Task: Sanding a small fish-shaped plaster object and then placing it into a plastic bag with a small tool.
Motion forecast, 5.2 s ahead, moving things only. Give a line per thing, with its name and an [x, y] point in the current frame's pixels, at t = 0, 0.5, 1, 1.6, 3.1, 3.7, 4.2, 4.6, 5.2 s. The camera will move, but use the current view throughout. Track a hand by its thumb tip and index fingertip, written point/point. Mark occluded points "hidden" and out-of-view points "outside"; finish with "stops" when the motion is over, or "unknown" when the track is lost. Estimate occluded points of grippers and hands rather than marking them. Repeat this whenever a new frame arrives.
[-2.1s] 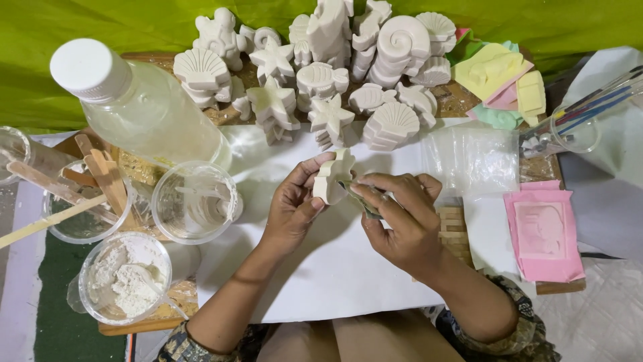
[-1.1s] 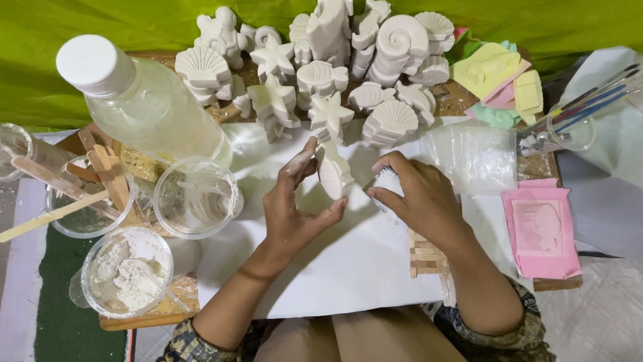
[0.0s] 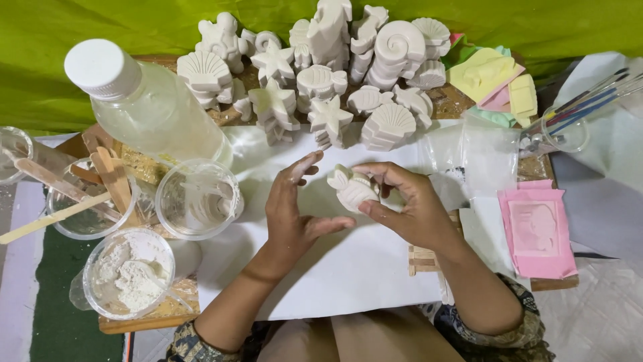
small white plaster fish: [354, 190] [353, 197] [355, 197] [347, 192] [344, 180] [343, 176] [342, 175] [356, 184] [353, 186]
folded piece of sandpaper: [448, 190] [448, 190] [448, 190] [448, 190] [441, 195] [460, 236] stops
small clear plastic bag: [472, 158] [472, 158] [472, 158] [472, 158] [472, 158] [472, 158] [472, 158] [490, 158] [447, 140]
left hand: [360, 225]/[309, 155] [347, 202]/[341, 191] [344, 200]/[340, 193] [338, 197]/[331, 189] [329, 180]/[331, 176] [329, 178]/[329, 175] [331, 179]/[328, 176] [344, 191]/[338, 188] [343, 194]/[327, 194]
right hand: [359, 205]/[355, 168] [347, 225]/[358, 166] [338, 206]/[354, 177] [358, 200]/[373, 168] [447, 198]/[464, 195] [497, 214]/[515, 206] [500, 185]/[533, 168] [537, 176]/[536, 181] [503, 147]/[504, 142]

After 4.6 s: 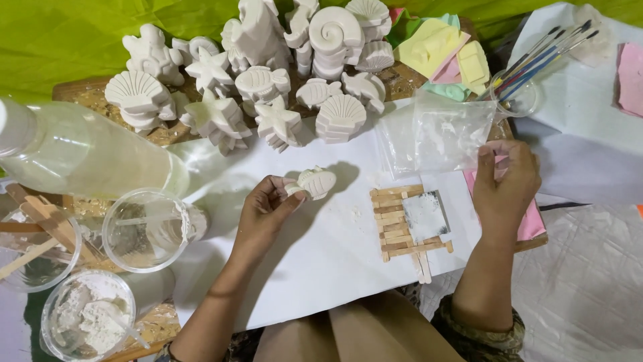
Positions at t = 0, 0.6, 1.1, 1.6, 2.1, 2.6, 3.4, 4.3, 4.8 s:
small white plaster fish: [311, 184] [310, 187] [304, 188] [303, 194] [303, 194] [303, 194] hidden [358, 139] [375, 143]
small clear plastic bag: [442, 136] [389, 129] [349, 144] [312, 173] [317, 240] [327, 180] [278, 194] [292, 204] [299, 213]
left hand: [301, 193]/[295, 191] [301, 196]/[287, 198] [294, 194]/[279, 189] [253, 193]/[286, 174] [314, 248]/[312, 257] [260, 204]/[257, 168] [266, 189]/[262, 178] [292, 207]/[284, 187] [304, 218]/[292, 197]
right hand: [488, 148]/[488, 153] [441, 130]/[443, 123] [376, 137]/[372, 118] [339, 165]/[330, 146] [395, 166]/[336, 215] [338, 193]/[334, 193] [325, 186]/[320, 157] [370, 156]/[389, 98] [391, 168]/[400, 106]

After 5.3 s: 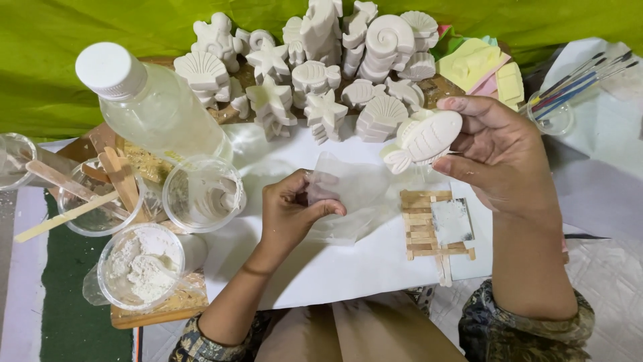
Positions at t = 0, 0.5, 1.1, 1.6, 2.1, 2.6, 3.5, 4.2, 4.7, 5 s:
small white plaster fish: [424, 140] [407, 144] [384, 153] [366, 164] [350, 166] [328, 181] [314, 176] [328, 177] [319, 168] [322, 170]
small clear plastic bag: [346, 196] [346, 197] [344, 195] [345, 195] [343, 193] [339, 207] [332, 205] [339, 205] [341, 192] [330, 189]
left hand: [347, 208]/[334, 187] [349, 211]/[337, 190] [343, 204]/[325, 202] [344, 204]/[327, 199] [337, 195]/[326, 171] [341, 197]/[328, 192] [315, 173]/[314, 162] [324, 173]/[332, 175] [307, 161]/[318, 159] [319, 172]/[319, 164]
right hand: [435, 165]/[444, 104] [425, 169]/[414, 110] [411, 164]/[388, 125] [393, 166]/[356, 135] [373, 166]/[343, 134] [345, 167]/[300, 134] [326, 190]/[308, 146] [329, 156]/[328, 155] [344, 156]/[357, 118] [333, 184]/[336, 168]

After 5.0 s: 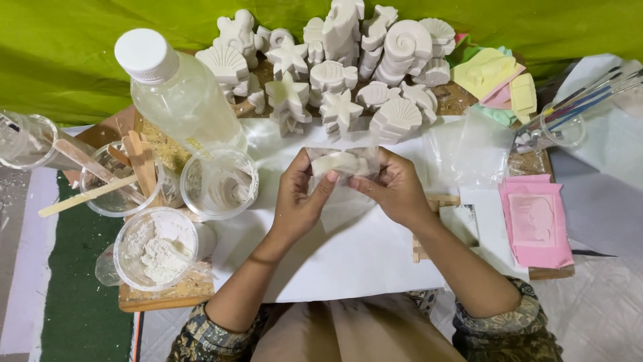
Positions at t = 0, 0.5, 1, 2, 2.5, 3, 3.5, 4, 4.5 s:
small white plaster fish: [340, 165] [346, 179] [354, 182] [351, 171] [352, 162] [360, 175] [351, 172] [354, 174] [358, 169]
small clear plastic bag: [345, 185] [344, 189] [349, 186] [351, 176] [357, 166] [362, 173] [349, 166] [354, 167] [372, 152]
left hand: [337, 166]/[337, 159] [334, 153]/[338, 177] [339, 145]/[333, 123] [329, 153]/[329, 165] [351, 167]/[339, 169] [345, 158]/[345, 163] [326, 150]/[330, 164] [331, 147]/[334, 149] [359, 170]/[353, 161]
right hand: [347, 181]/[351, 166] [339, 192]/[340, 173] [345, 186]/[344, 173] [356, 179]/[353, 169] [365, 175]/[366, 161] [377, 162]/[379, 163] [355, 176]/[356, 165] [358, 174]/[358, 165] [384, 153]/[379, 162]

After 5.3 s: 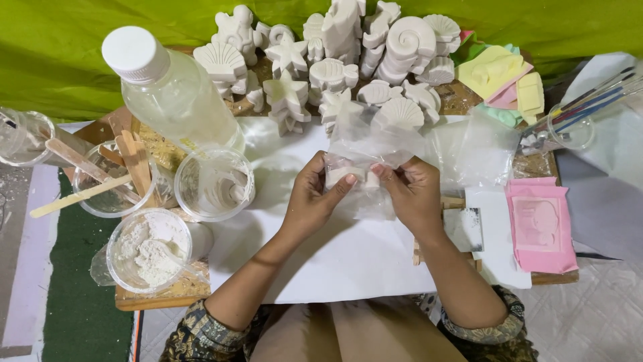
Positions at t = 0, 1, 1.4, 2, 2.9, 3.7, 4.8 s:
small white plaster fish: [352, 177] [356, 184] [347, 163] [347, 170] [348, 166] [350, 162] [367, 187]
small clear plastic bag: [368, 161] [354, 155] [361, 125] [363, 126] [389, 139] [388, 142] [398, 144]
left hand: [356, 172]/[349, 167] [338, 158]/[333, 156] [347, 166]/[337, 163] [345, 171]/[333, 156] [337, 167]/[337, 156] [328, 165]/[337, 153] [377, 204]/[364, 185]
right hand: [379, 167]/[375, 163] [352, 187]/[358, 182] [362, 180]/[362, 159] [380, 163]/[373, 169] [378, 165]/[376, 167] [376, 168]/[377, 171] [418, 150]/[437, 117]

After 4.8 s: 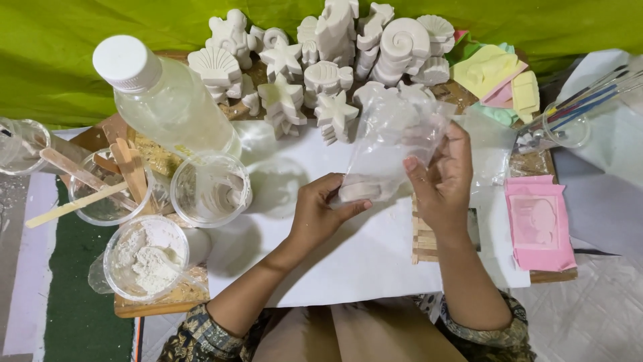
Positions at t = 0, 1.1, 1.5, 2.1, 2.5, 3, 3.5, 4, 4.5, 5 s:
small white plaster fish: [364, 189] [383, 217] [389, 222] [413, 216] [443, 209] [467, 203] [483, 204] stops
small clear plastic bag: [393, 146] [399, 194] [419, 186] [466, 179] [508, 180] [505, 168] [520, 168] stops
thin paintbrush with yellow band: hidden hidden hidden hidden hidden hidden hidden hidden [594, 109] outside
left hand: [374, 207]/[361, 187] [390, 236]/[392, 204] [393, 243]/[400, 211] [421, 236]/[423, 210] [448, 226]/[449, 205] [469, 221]/[475, 195] [487, 219]/[494, 197] stops
right hand: [412, 153]/[431, 119] [394, 165]/[414, 166] [436, 177]/[437, 117] [511, 177]/[519, 112] [554, 159]/[588, 114] outside [579, 138]/[571, 139] [575, 131]/[562, 136] [581, 131]/[562, 130] outside

